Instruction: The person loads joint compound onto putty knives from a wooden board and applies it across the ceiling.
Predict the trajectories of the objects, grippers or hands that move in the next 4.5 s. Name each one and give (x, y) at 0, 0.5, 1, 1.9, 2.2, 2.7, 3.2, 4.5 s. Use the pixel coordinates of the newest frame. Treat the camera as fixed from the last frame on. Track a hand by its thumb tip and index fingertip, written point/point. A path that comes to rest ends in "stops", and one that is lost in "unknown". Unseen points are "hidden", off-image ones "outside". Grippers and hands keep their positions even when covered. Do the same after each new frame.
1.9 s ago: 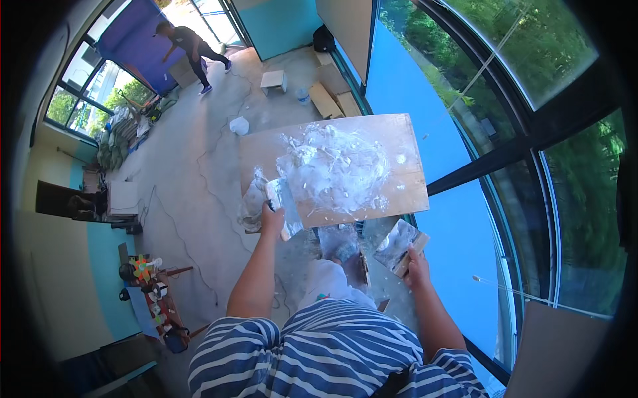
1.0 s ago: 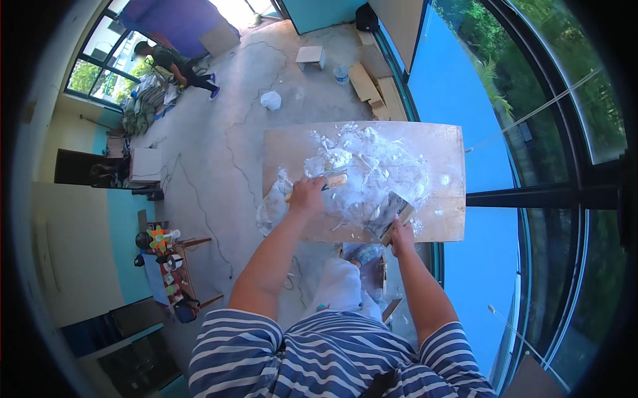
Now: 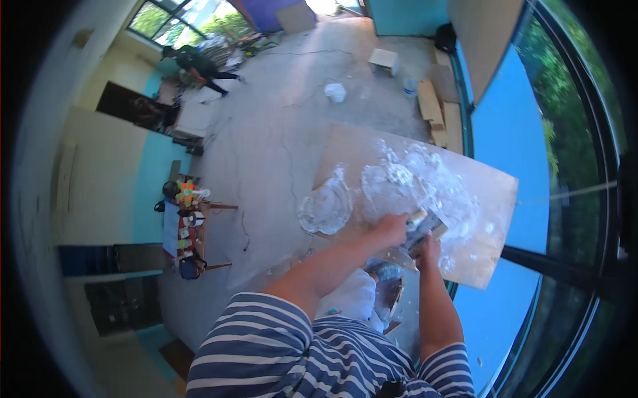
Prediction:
wide putty knife with wooden handle: (415, 221) (406, 233) (393, 218) (408, 238) (423, 186) (504, 301) (475, 368) hidden
wide putty knife with wooden handle: (426, 233) (439, 230) (441, 227) (472, 229) (502, 269) (488, 346) outside outside
left hand: (400, 233)/(403, 221) (392, 244)/(404, 224) (370, 234)/(386, 219) (382, 254)/(404, 244) (406, 197)/(402, 177) (524, 295)/(524, 295) (481, 382)/(481, 373) outside
right hand: (428, 231)/(425, 234) (449, 228)/(439, 222) (457, 230)/(445, 220) (491, 241)/(477, 221) (516, 280)/(506, 255) (494, 358)/(496, 342) outside outside

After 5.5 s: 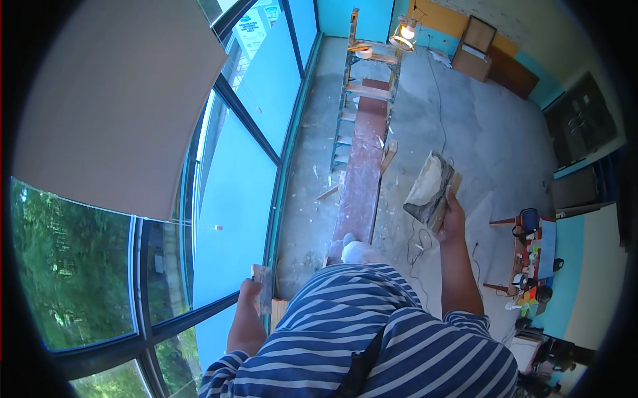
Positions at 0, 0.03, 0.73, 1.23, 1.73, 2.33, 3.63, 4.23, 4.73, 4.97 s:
wide putty knife with wooden handle: (262, 287) (262, 286) (272, 241) (293, 192) (349, 143) (463, 82) outside hidden hidden hidden
wide putty knife with wooden handle: (433, 192) (433, 192) (446, 189) (453, 172) (457, 165) (476, 136) (500, 158) (507, 119) (520, 153) (519, 152)
left hand: (262, 287)/(254, 287) (262, 286)/(254, 286) (272, 238)/(263, 237) (295, 191)/(289, 190) (341, 146)/(340, 141) (451, 82)/(463, 79) outside unknown
right hand: (449, 189)/(436, 180) (450, 190)/(436, 181) (462, 188)/(451, 179) (468, 172)/(457, 165) (474, 165)/(463, 159) (490, 138)/(480, 135) (508, 170)/(502, 164) (514, 136)/(508, 137) (516, 172)/(509, 168) (510, 192)/(506, 186)

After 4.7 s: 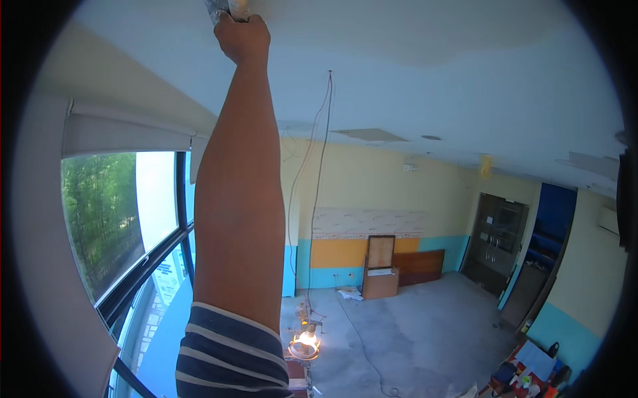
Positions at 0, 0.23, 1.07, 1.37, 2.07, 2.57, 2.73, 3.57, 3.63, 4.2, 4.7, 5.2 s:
wide putty knife with wooden handle: (227, 9) (287, 16) (216, 7) (295, 12) (434, 63) (448, 166) (456, 288) outside outside outside (412, 392) (236, 104)
wide putty knife with wooden handle: (469, 393) (467, 393) (462, 393) outside outside outside outside outside outside outside outside (472, 395)
left hand: (252, 16)/(228, 15) (318, 19)/(282, 13) (236, 18)/(217, 15) (319, 24)/(285, 13) (447, 81)/(435, 66) (449, 186)/(446, 179) (448, 314)/(449, 301) outside outside outside (396, 397)/(408, 388) (246, 125)/(238, 121)

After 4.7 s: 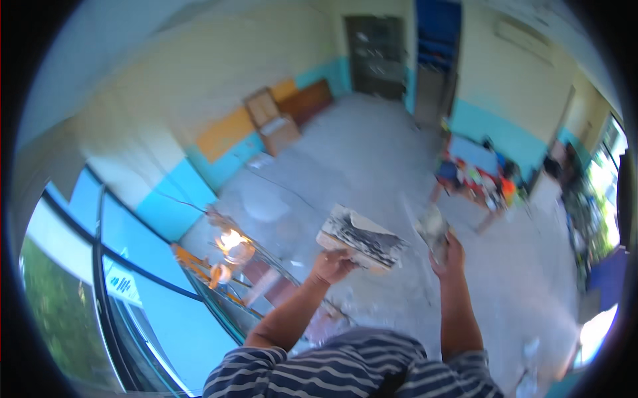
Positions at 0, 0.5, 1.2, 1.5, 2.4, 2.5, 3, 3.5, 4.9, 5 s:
wide putty knife with wooden handle: (362, 239) hidden hidden hidden hidden hidden hidden hidden (433, 181) (444, 234)
wide putty knife with wooden handle: (433, 233) (431, 216) (456, 216) (482, 241) hidden hidden hidden (439, 206) (473, 251) (474, 252)
right hand: (450, 232)/(444, 229) (442, 227)/(437, 224) (454, 240)/(457, 235) (473, 261)/(476, 257) (486, 311)/(488, 308) (484, 295)/(486, 291) (452, 225)/(450, 222) (443, 234)/(444, 229) (488, 257)/(479, 248) (490, 259)/(481, 250)

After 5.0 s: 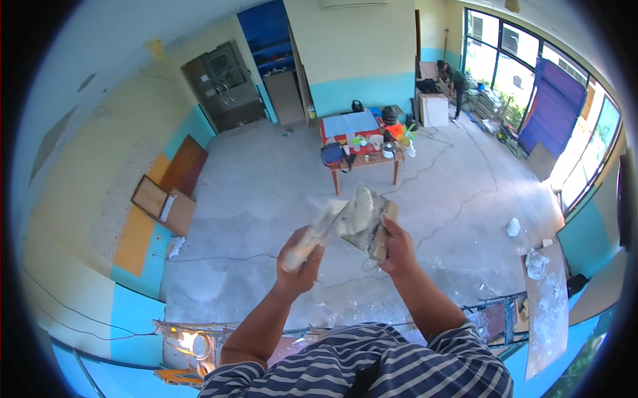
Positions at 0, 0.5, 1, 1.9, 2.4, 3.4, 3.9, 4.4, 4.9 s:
wide putty knife with wooden handle: (314, 235) (353, 239) (354, 266) (345, 269) (304, 251) (309, 268) (320, 263) (346, 262) (317, 266)
wide putty knife with wooden handle: (367, 222) (392, 228) (409, 215) (377, 260) (366, 258) (353, 261) (379, 269) (391, 265) (383, 227)
left hand: (320, 249)/(318, 232) (342, 260)/(348, 240) (332, 263)/(345, 256) (322, 270)/(336, 255) (309, 280)/(302, 267) (302, 284)/(304, 269) (313, 275)/(318, 264) (336, 276)/(348, 269) (315, 285)/(315, 269)
right hand: (387, 216)/(373, 214) (408, 221)/(399, 216) (427, 221)/(422, 210) (393, 271)/(393, 262) (382, 246)/(371, 249) (370, 251)/(356, 252) (386, 253)/(374, 260) (400, 249)/(390, 256) (394, 217)/(382, 216)

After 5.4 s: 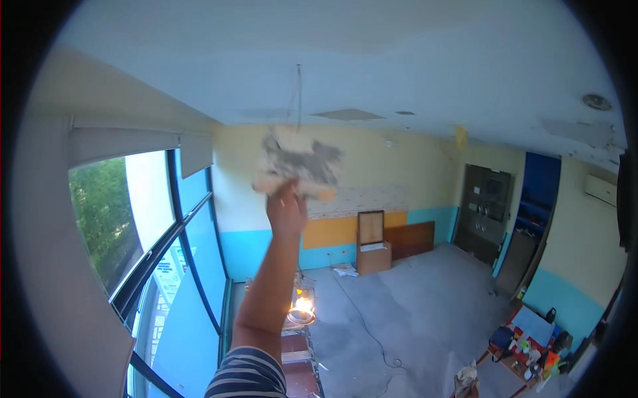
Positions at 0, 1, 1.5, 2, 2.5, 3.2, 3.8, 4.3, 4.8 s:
wide putty knife with wooden handle: (298, 164) outside (275, 3) outside (347, 14) (439, 45) (376, 43) (253, 16) (139, 25)
wide putty knife with wooden handle: (466, 380) (476, 366) (473, 363) (469, 360) outside hidden hidden (487, 377) (462, 348)
left hand: (298, 195)/(295, 178) outside (288, 20)/(269, 11) (221, 0)/outside (370, 19)/(343, 4) (446, 67)/(434, 54) (359, 39)/(365, 39) (226, 26)/(241, 19) (117, 38)/(132, 28)
right hand: (477, 382)/(471, 377) (477, 383)/(471, 384) (479, 383)/(475, 380) (476, 374)/(470, 378) outside outside outside (482, 397)/(482, 392) (471, 358)/(465, 357)

